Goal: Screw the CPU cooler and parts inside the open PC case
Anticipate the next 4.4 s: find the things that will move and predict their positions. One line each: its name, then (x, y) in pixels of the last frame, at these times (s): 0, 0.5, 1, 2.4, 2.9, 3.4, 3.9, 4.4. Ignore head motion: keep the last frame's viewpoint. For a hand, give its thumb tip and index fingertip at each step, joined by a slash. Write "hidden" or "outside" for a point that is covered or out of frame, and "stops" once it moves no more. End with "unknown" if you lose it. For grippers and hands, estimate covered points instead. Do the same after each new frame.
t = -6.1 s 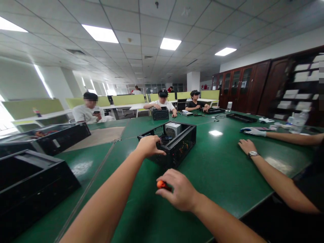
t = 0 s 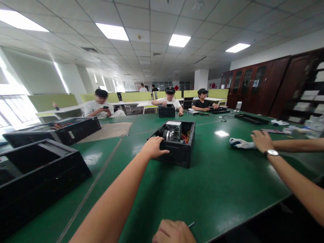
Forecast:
orange and black screwdriver: (190, 225) (289, 225) (220, 159) (155, 167) (199, 160) (171, 165) (182, 181) (202, 213)
open PC case with teal fan: (175, 142) (176, 172) (167, 184) hidden hidden (155, 143) (149, 113) (149, 113)
left hand: (170, 152)/(166, 139) (177, 185)/(168, 183) (155, 182)/(178, 160) unknown
right hand: (248, 130)/(244, 140) (233, 138)/(232, 139) (237, 161)/(230, 152) (156, 169)/(152, 168) (178, 171)/(176, 164) (171, 175)/(170, 173) (168, 187)/(166, 176) (180, 197)/(172, 199)

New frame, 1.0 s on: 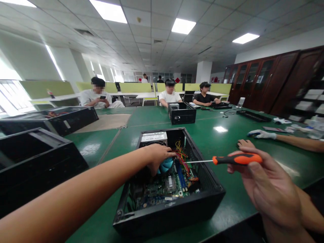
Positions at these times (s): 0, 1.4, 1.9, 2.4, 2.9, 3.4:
orange and black screwdriver: (228, 160) (154, 164) (209, 163) (171, 161) (182, 179) (205, 215)
open PC case with teal fan: (167, 182) hidden hidden (156, 140) (149, 105) (149, 105)
right hand: (248, 163)/(241, 152) (155, 166)/(150, 164) (183, 174)/(181, 166) (170, 171)/(169, 169) (167, 183)/(165, 172) (181, 197)/(172, 199)

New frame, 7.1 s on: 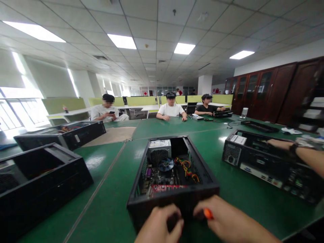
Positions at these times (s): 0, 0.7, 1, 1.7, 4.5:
orange and black screwdriver: (208, 214) (174, 227) (184, 228) (206, 231) (244, 166)
open PC case with red graphics card: (171, 179) (163, 119) stops
open PC case with teal fan: (271, 165) (271, 165) (271, 165) (271, 165) (175, 183)
right hand: (199, 207)/(194, 207) (168, 222)/(168, 211) unknown

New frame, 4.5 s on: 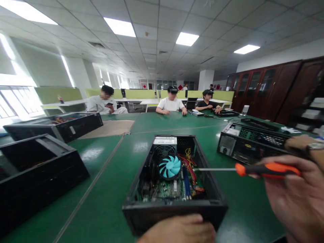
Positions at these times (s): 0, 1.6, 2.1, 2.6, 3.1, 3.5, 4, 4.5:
orange and black screwdriver: (253, 169) (208, 229) (214, 212) (223, 189) (234, 159) (189, 153) (187, 155) (175, 161)
open PC case with red graphics card: (256, 145) (256, 145) (256, 145) (200, 146) (195, 174) (184, 178) (177, 173) (171, 172)
open PC case with teal fan: (175, 182) (172, 110) stops
left hand: (187, 224)/(205, 213) (165, 159)/(165, 167) (167, 158)/(165, 165) (219, 171)/(208, 156) (158, 202)/(157, 204) (155, 208)/(141, 214) (144, 213)/(141, 215) (146, 218)/(143, 218)
right hand: (280, 170)/(271, 161) (203, 228)/(199, 218) unknown

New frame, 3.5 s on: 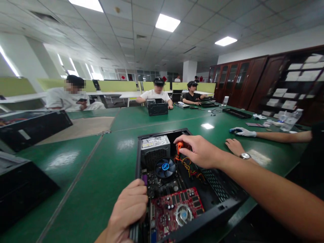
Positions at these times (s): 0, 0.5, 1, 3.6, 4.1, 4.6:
orange and black screwdriver: (179, 150) (177, 152) (165, 160) hidden hidden (207, 222)
open PC case with red graphics card: (180, 189) (177, 190) (177, 190) (157, 107) stops
left hand: (146, 220)/(129, 229) (133, 229)/(131, 230) (136, 236)/(133, 234) (148, 170)/(149, 163) (148, 171)/(149, 164) (160, 161)/(157, 151)
right hand: (181, 150)/(174, 145) (179, 152)/(173, 147) (168, 158)/(161, 155) unknown

